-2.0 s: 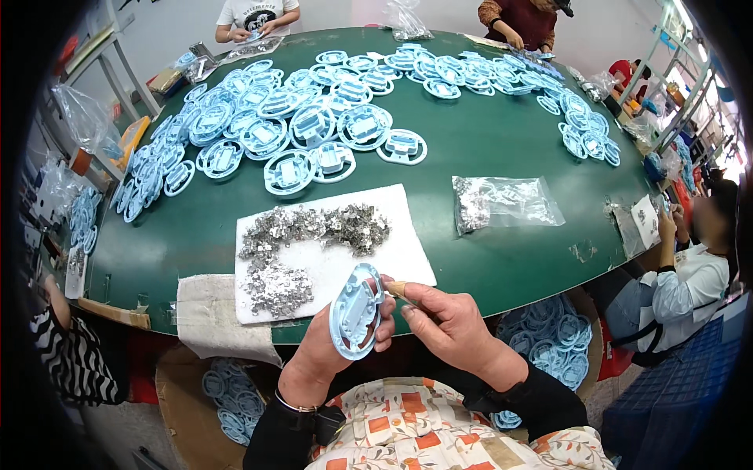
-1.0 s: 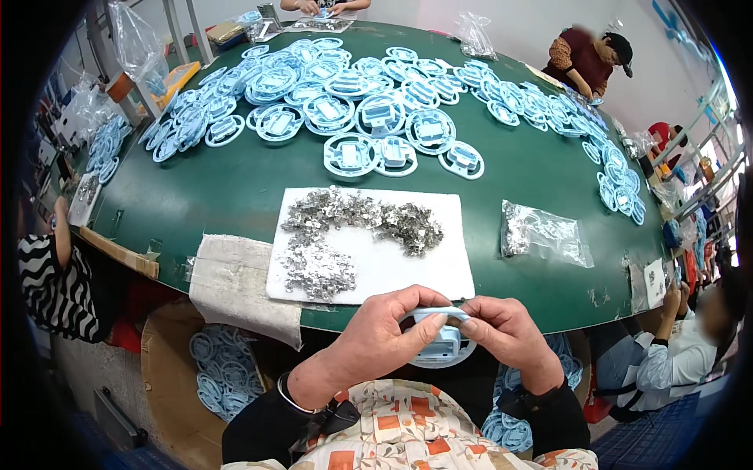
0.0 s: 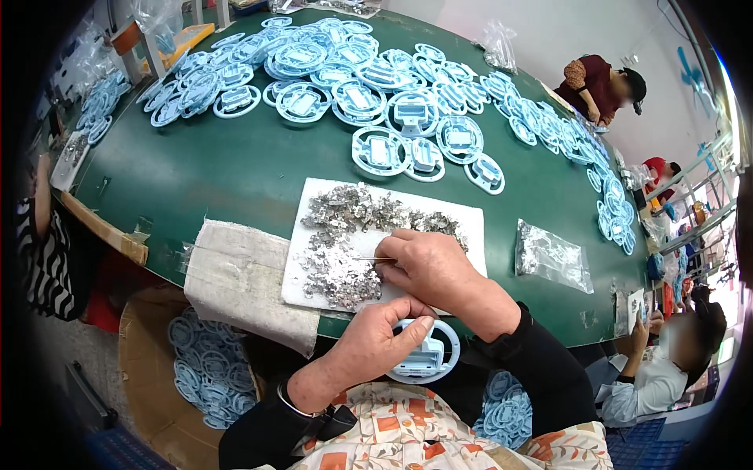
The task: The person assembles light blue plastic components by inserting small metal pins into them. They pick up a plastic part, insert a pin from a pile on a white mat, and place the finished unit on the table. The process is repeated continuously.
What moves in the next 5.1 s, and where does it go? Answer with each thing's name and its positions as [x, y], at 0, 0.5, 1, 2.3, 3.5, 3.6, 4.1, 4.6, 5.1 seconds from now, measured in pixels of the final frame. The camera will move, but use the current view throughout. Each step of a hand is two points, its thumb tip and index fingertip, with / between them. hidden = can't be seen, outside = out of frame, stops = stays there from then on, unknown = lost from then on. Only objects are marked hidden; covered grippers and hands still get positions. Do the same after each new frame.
light blue plastic wheel-shaped part: [422, 351] [426, 348] [438, 344] [439, 310] [441, 311] [441, 311] [439, 312] [443, 310] [462, 345]
thin metal pick tool: [375, 260] [439, 265] [476, 272] [476, 286] hidden hidden hidden [486, 291] [484, 312]
small metal contact pin: hidden [424, 285] [453, 293] hidden hidden hidden hidden hidden hidden
left hand: [427, 322]/[428, 323] [418, 289]/[434, 295] [447, 301]/[446, 300] [437, 306]/[430, 282] [442, 307]/[433, 287] [442, 307]/[433, 287] [443, 308]/[435, 287] [441, 307]/[438, 283] [444, 324]/[461, 290]
right hand: [386, 268]/[385, 259] [435, 286]/[428, 281] [464, 292]/[457, 290] [465, 298]/[468, 292] [479, 315]/[465, 293] [481, 315]/[466, 290] [478, 314]/[470, 292] [481, 302]/[484, 286] [490, 323]/[471, 322]

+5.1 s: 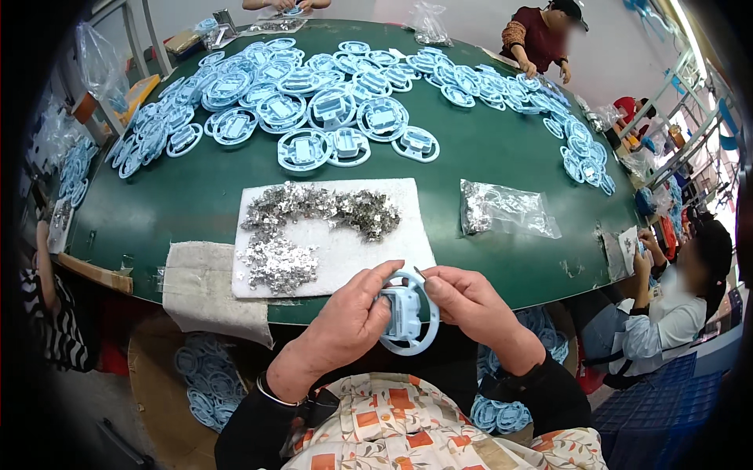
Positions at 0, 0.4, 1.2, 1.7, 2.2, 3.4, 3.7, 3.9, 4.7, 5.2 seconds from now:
light blue plastic wheel-shaped part: [406, 313] [368, 307] [358, 341] [348, 325] [353, 308] [364, 325] [363, 325] [363, 323] [364, 304] [369, 306]
thin metal pick tool: [420, 275] [408, 278] [312, 218] [302, 221] [330, 208] [339, 228] [330, 242] [340, 236] [376, 290] [367, 298]
small metal contact pin: hidden hidden hidden hidden hidden hidden [318, 247] [327, 240] [358, 297] hidden
left hand: [382, 295]/[395, 258] [369, 292]/[399, 289] [337, 338]/[354, 302] [330, 326]/[341, 288] [339, 308]/[339, 276] [353, 320]/[362, 293] [351, 321]/[361, 293] [349, 320]/[360, 291] [349, 282]/[359, 273] [356, 282]/[363, 274]
right hand: [427, 285]/[411, 288] [393, 297]/[400, 292] [322, 228]/[317, 218] [315, 228]/[310, 218] [335, 214]/[332, 206] [350, 234]/[345, 226] [343, 244]/[341, 236] [348, 242]/[346, 234] [390, 288]/[391, 276] [386, 290]/[388, 280]

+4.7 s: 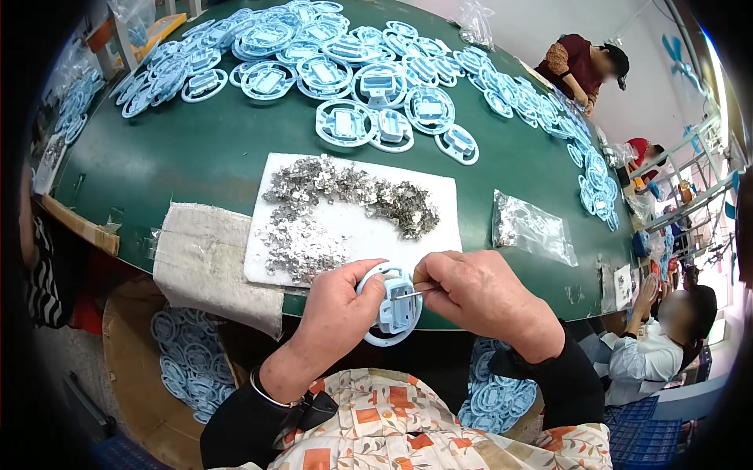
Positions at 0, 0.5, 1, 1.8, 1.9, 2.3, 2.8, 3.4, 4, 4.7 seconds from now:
light blue plastic wheel-shaped part: [392, 304] [395, 307] [398, 305] [413, 324] [385, 318] [383, 322] [293, 320] hidden hidden hidden
light blue plastic wheel-shaped part: [345, 123] [345, 123] [345, 123] [345, 123] [345, 123] [345, 123] [345, 123] [345, 123] [369, 97] [442, 279]
thin metal pick tool: [413, 294] [399, 299] [432, 283] [478, 277] [472, 285] [438, 278] hidden hidden hidden hidden
left hand: [381, 280]/[389, 270] [387, 280]/[392, 271] [386, 278]/[391, 269] [396, 300]/[409, 282] [387, 289]/[414, 287] [378, 288]/[413, 298] [263, 295]/[354, 293] [126, 292]/[129, 279] [356, 110]/[358, 99] [446, 268]/[443, 253]
right hand: [428, 293]/[433, 281] [420, 293]/[426, 284] [429, 285]/[431, 268] [449, 287]/[428, 289] [441, 291]/[426, 283] [405, 304]/[418, 289] [462, 294]/[462, 297] [477, 293]/[476, 299] [480, 297]/[479, 301] [490, 284]/[474, 269]

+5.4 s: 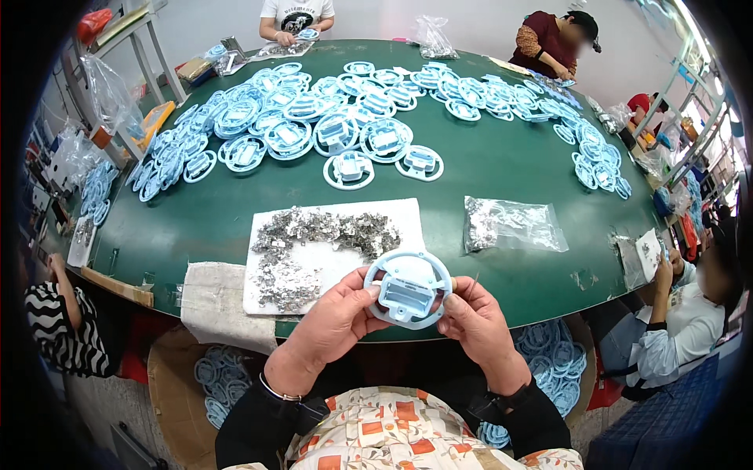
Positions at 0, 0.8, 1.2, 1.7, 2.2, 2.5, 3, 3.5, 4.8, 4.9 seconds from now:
light blue plastic wheel-shaped part: [407, 289] [361, 354] [361, 353] [357, 352] [355, 351] [356, 352] [310, 326] [307, 306] [387, 332] [390, 333]
thin metal pick tool: hidden [369, 248] [331, 240] [322, 252] [320, 263] [328, 246] [342, 237] [334, 241] [428, 310] [423, 315]
left hand: [374, 286]/[391, 273] [354, 331]/[367, 328] [358, 330]/[372, 329] [355, 330]/[370, 330] [355, 329]/[370, 329] [355, 328]/[371, 332] [303, 270]/[313, 273] [311, 251]/[309, 253] [382, 302]/[389, 301] [383, 301]/[390, 301]
right hand: [451, 295]/[441, 290] [379, 255]/[372, 245] [345, 248]/[340, 236] [332, 254]/[327, 246] [329, 265]/[326, 256] [332, 249]/[334, 244] [333, 252]/[341, 258] [331, 250]/[337, 246] [422, 317]/[426, 313] [421, 321]/[425, 316]

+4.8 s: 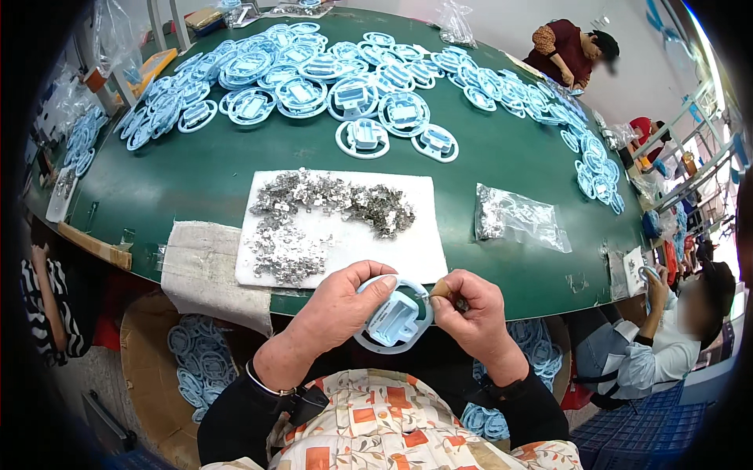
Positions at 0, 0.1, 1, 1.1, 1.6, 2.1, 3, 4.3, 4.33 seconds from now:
light blue plastic wheel-shaped part: [393, 315] [395, 315] [396, 313] [397, 314] [395, 315] [395, 314] [383, 305] [377, 321] [380, 321]
thin metal pick tool: [440, 295] [434, 299] hidden hidden hidden hidden hidden [397, 242] [389, 238]
left hand: [393, 282]/[397, 282] [393, 282]/[397, 281] [401, 290]/[392, 276] [397, 285]/[393, 274] [391, 279]/[392, 274] [389, 279]/[392, 275] [382, 276]/[407, 275] [370, 291]/[379, 292] [370, 292]/[378, 292]
right hand: [433, 301]/[438, 298] [432, 305]/[436, 301] [426, 303]/[427, 291] [432, 304]/[430, 288] [440, 319]/[418, 294] [448, 312]/[438, 287] [438, 305]/[426, 285] [403, 259]/[402, 250] [398, 250]/[397, 241]

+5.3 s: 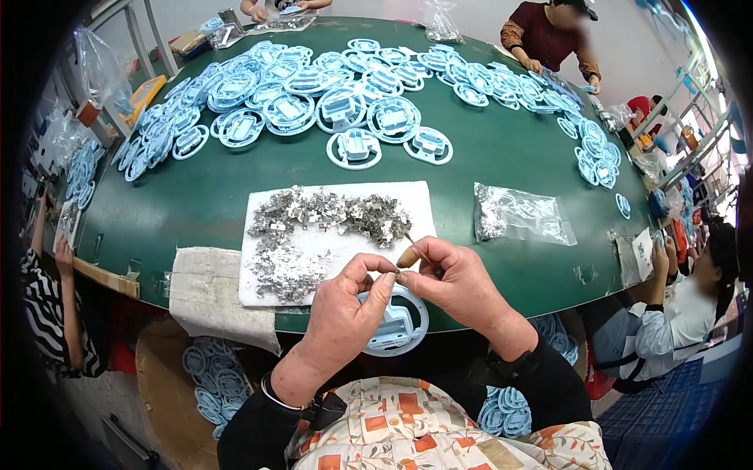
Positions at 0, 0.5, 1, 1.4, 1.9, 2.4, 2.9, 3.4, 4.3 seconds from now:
light blue plastic wheel-shaped part: [392, 322] [399, 335] [392, 331] [393, 296] [394, 299] [400, 305] [394, 322] [380, 321] [366, 350]
thin metal pick tool: [416, 248] [425, 253] [424, 257] [422, 284] [405, 284] [440, 266] [451, 272] [423, 286] [311, 237]
small metal contact pin: [397, 273] [412, 281] [419, 289] hidden hidden hidden hidden hidden hidden
left hand: [391, 279]/[388, 272] [407, 291]/[401, 289] [402, 298]/[400, 287] [387, 278]/[380, 264] [389, 279]/[378, 266] [388, 285]/[383, 267] [378, 296]/[393, 277] [374, 296]/[396, 287] [349, 333]/[368, 314]
right hand: [403, 278]/[405, 274] [417, 282]/[417, 280] [433, 289]/[432, 285] [428, 291]/[433, 287] [418, 291]/[423, 284] [422, 279]/[418, 277] [423, 287]/[407, 294] [396, 300]/[406, 297] [325, 245]/[320, 235]

